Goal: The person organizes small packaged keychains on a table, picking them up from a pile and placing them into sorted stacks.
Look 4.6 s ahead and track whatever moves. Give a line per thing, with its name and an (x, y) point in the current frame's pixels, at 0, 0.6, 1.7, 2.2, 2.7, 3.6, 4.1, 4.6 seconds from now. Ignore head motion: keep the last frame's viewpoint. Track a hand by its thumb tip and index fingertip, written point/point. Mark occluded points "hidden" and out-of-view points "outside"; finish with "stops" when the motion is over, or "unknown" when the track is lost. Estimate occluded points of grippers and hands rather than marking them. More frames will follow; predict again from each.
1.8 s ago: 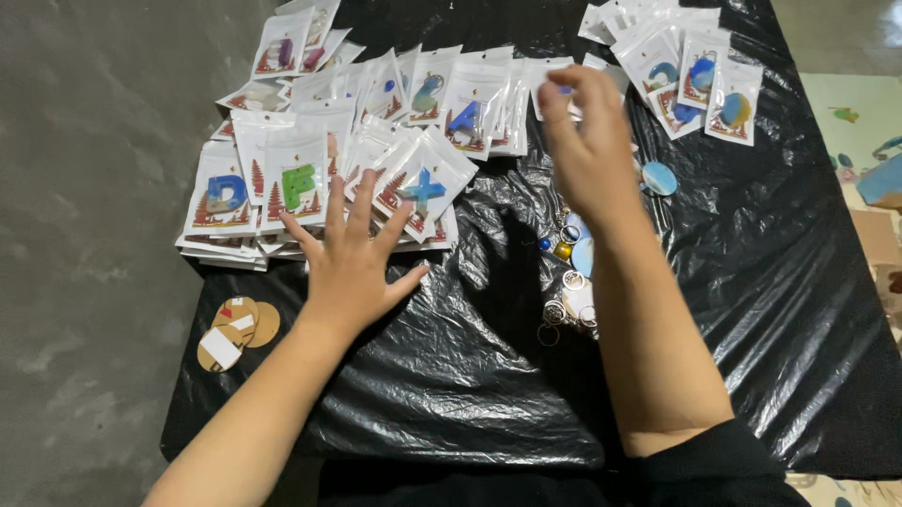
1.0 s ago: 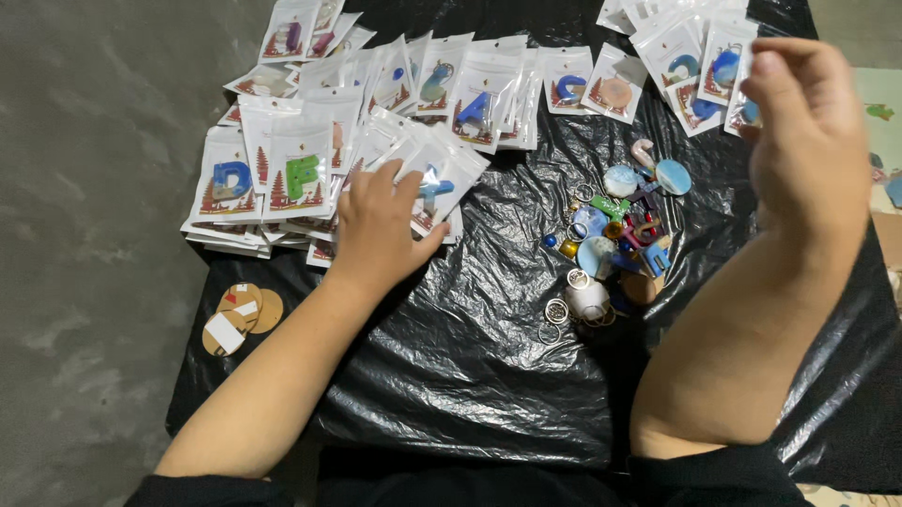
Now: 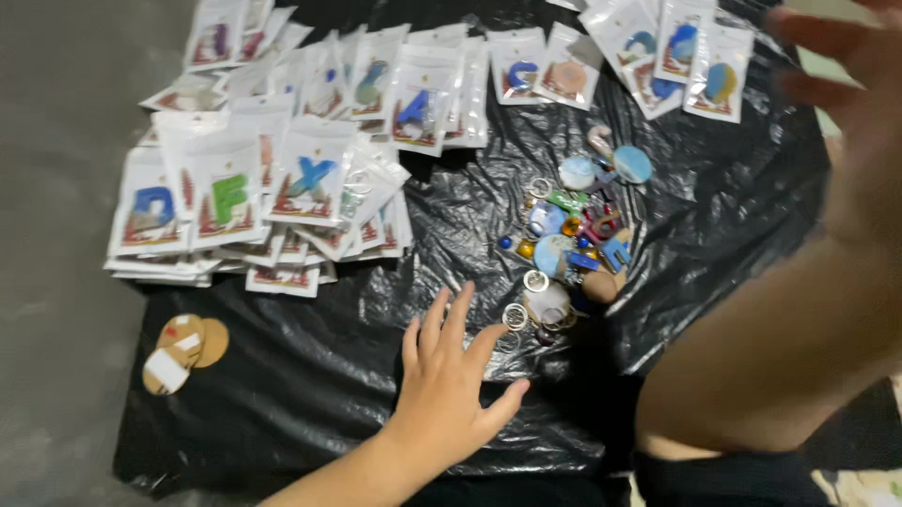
royal blue C keychain packet: (519, 68) (517, 61) (508, 170) (443, 286) (444, 292) (438, 289) (480, 318) (458, 309)
peach round keychain packet: (569, 68) (579, 39) (595, 146) (570, 187) (568, 190) (555, 213) (527, 346) (512, 363)
left hand: (523, 379)/(502, 325) (512, 353)/(501, 309) (475, 337)/(491, 284) (435, 296)/(429, 265) (432, 304)/(431, 270) (431, 298)/(433, 269) (442, 305)/(486, 299) (490, 352)/(499, 319)

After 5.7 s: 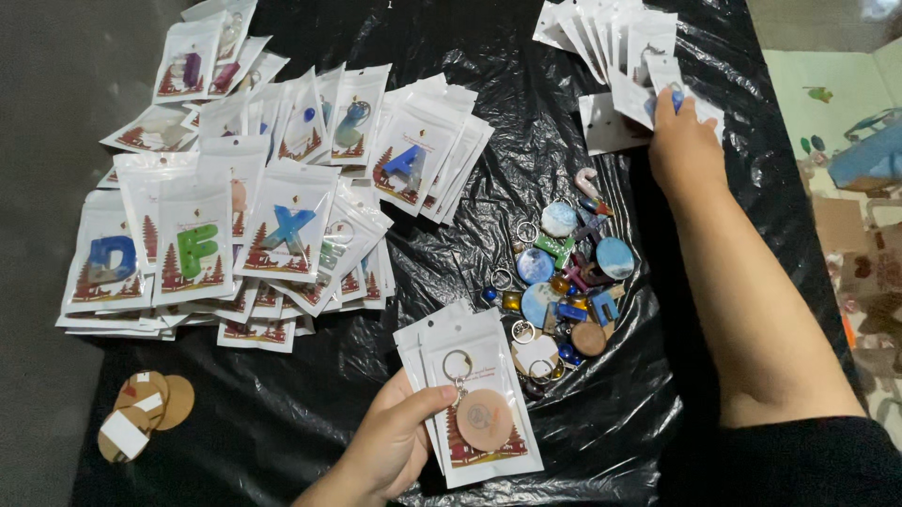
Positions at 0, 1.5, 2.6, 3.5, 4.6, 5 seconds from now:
royal blue C keychain packet: (413, 359) (385, 336) (383, 345) (388, 346) hidden hidden
peach round keychain packet: (476, 399) (454, 361) (456, 365) (461, 366) hidden hidden
blue round keychain packet: (671, 93) (661, 335) stops
blue-yellow round keychain packet: (700, 115) (745, 390) stops
fanned stack of white keychain packets: (602, 35) (602, 35) (581, 60) (645, 213) stops
green round letter keychain packet: hidden hidden (595, 20) (595, 20) hidden (603, 53)
teal-purple keychain packet: hidden hidden (554, 27) (554, 27) (559, 41) (557, 78)
left hand: (451, 389)/(455, 349) (420, 365)/(419, 323) (430, 368)/(427, 327) (433, 371)/(432, 327) unknown
right hand: (678, 137)/(670, 92) (654, 205)/(681, 165) (607, 99)/(610, 55) (669, 255)/(660, 205) (595, 63)/(567, 40) (592, 114)/(580, 105)

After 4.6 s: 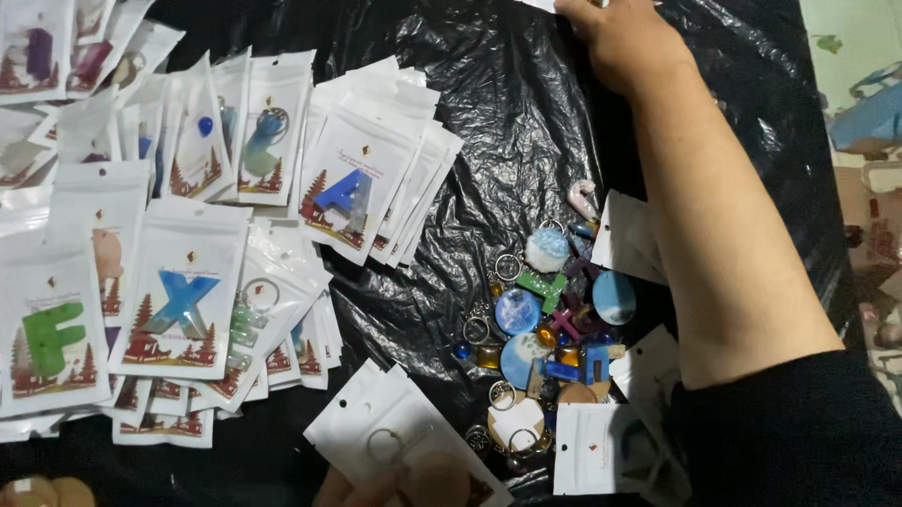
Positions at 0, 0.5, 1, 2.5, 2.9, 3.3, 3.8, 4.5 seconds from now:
royal blue C keychain packet: hidden hidden (346, 425) (311, 407) (344, 438) (350, 434) (353, 414) (309, 400)
peach round keychain packet: hidden hidden (435, 459) (385, 441) (430, 463) (409, 467) (400, 458) (383, 397)
green round letter keychain packet: hidden (606, 30) (619, 71) (720, 405) stops
teal-purple keychain packet: (550, 4) (546, 58) (554, 120) (649, 419) (656, 398) stops
right hand: (594, 37)/(559, 5) (590, 111)/(574, 95) (599, 143)/(551, 112) outside/(652, 503) outside outside outside (608, 468)/(565, 392)

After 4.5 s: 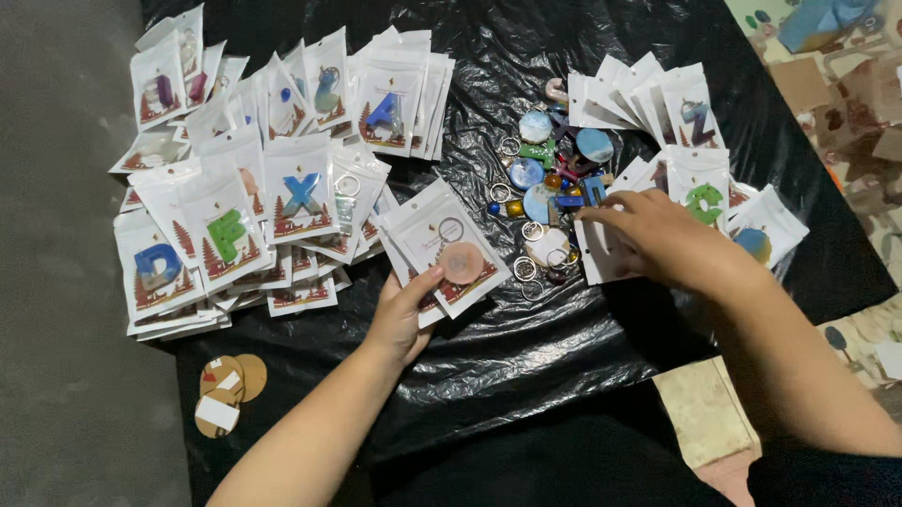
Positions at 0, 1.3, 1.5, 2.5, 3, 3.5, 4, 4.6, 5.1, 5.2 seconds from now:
royal blue C keychain packet: (397, 261) (392, 254) (389, 254) (417, 246) (384, 251) (405, 248) (402, 251) (404, 255) (396, 254) (397, 251)
peach round keychain packet: (448, 248) (450, 254) (451, 255) (486, 304) (439, 248) (449, 239) (439, 243) (423, 252) (415, 251) (416, 248)
teal C keychain packet: (609, 251) (571, 239) (547, 235) (489, 238) (492, 239) (504, 244) (499, 230) (476, 262) (469, 259) (469, 259)
left hand: (439, 271)/(431, 244) (441, 273)/(427, 244) (441, 271)/(428, 245) (461, 282)/(432, 252) (439, 273)/(407, 246) (433, 267)/(430, 252) (459, 273)/(456, 262) (467, 284)/(460, 271) stops
right hand: (629, 263)/(579, 215) (571, 198)/(582, 180) (555, 190)/(572, 172) (502, 217)/(519, 172) (498, 217)/(503, 197) (501, 216)/(503, 193) (502, 211)/(506, 191) (478, 243)/(490, 221) (565, 190)/(553, 181) (595, 206)/(588, 184)

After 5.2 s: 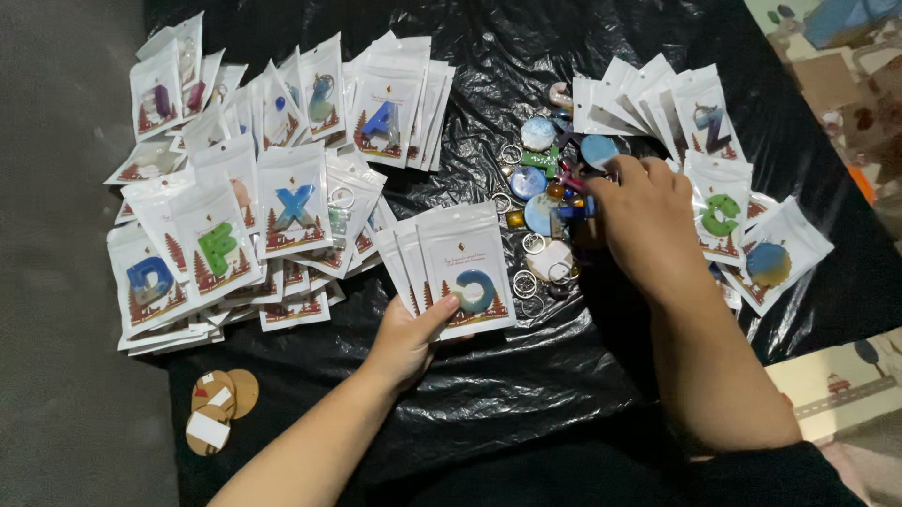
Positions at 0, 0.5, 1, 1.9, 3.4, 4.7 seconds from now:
royal blue C keychain packet: (390, 263) (389, 264) (387, 263) (376, 264) (357, 267) (354, 263)
peach round keychain packet: (410, 261) (409, 260) (406, 259) (397, 257) (382, 255) (381, 252)
teal C keychain packet: (465, 272) (463, 270) (463, 268) (455, 263) (413, 249) (414, 246)
green round letter keychain packet: (717, 208) (717, 208) (717, 208) (717, 208) (717, 208) (704, 191)
teal-purple keychain packet: (643, 206) (639, 221) (658, 197) (527, 226) (472, 250) (475, 252)
left hand: (457, 294)/(450, 279) (456, 291)/(449, 274) (454, 296)/(452, 263) (450, 280)/(445, 266) (449, 292)/(439, 276) (450, 295)/(437, 265)
right hand: (597, 216)/(590, 194) (646, 244)/(623, 213) (639, 219)/(633, 222) (546, 193)/(553, 183) (467, 270)/(478, 244) (665, 195)/(732, 155)

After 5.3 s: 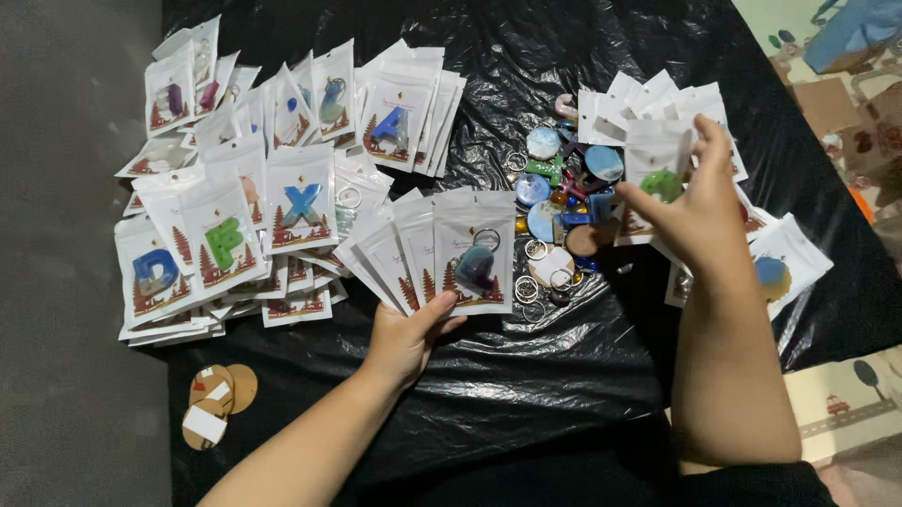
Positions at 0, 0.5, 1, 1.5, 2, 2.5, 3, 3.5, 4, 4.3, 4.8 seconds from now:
royal blue C keychain packet: (357, 263) (357, 265) (370, 266) (382, 283) (365, 273) (368, 273) (366, 272) (357, 273) stops
peach round keychain packet: (383, 253) (388, 257) (400, 265) (401, 278) (387, 263) (388, 264) (385, 262) (376, 262) stops
teal C keychain packet: (417, 248) (423, 250) (437, 259) (419, 270) (412, 256) (409, 255) (403, 253) (396, 253) (393, 245) stops
dark Z keychain packet: (708, 113) (708, 113) (708, 113) (708, 113) (708, 113) (710, 128) (752, 90) (471, 201) (439, 255) stops
green round letter keychain packet: (655, 180) (514, 251) (500, 261) (477, 272) (471, 276) (464, 275) (459, 272) (448, 265) hidden hidden hidden
teal-purple keychain packet: (474, 253) (463, 254) (459, 247) (438, 261) (433, 231) (433, 211) (430, 205) hidden hidden hidden hidden
left hand: (451, 298)/(438, 267) (457, 294)/(443, 277) (481, 320)/(461, 290) (491, 321)/(474, 298) (474, 305)/(462, 286) (462, 311)/(457, 275) (459, 307)/(456, 277) (455, 296)/(445, 279) (448, 291)/(442, 274) (435, 284)/(439, 272) (456, 302)/(449, 278)
right hand: (619, 194)/(698, 119) (486, 266)/(554, 192) (460, 284)/(529, 208) (448, 316)/(500, 233) (514, 247)/(519, 197) (674, 164)/(685, 175) (726, 141)/(758, 103) (535, 234)/(513, 230) (453, 325)/(442, 298) (447, 353)/(441, 299) (454, 371)/(457, 319)

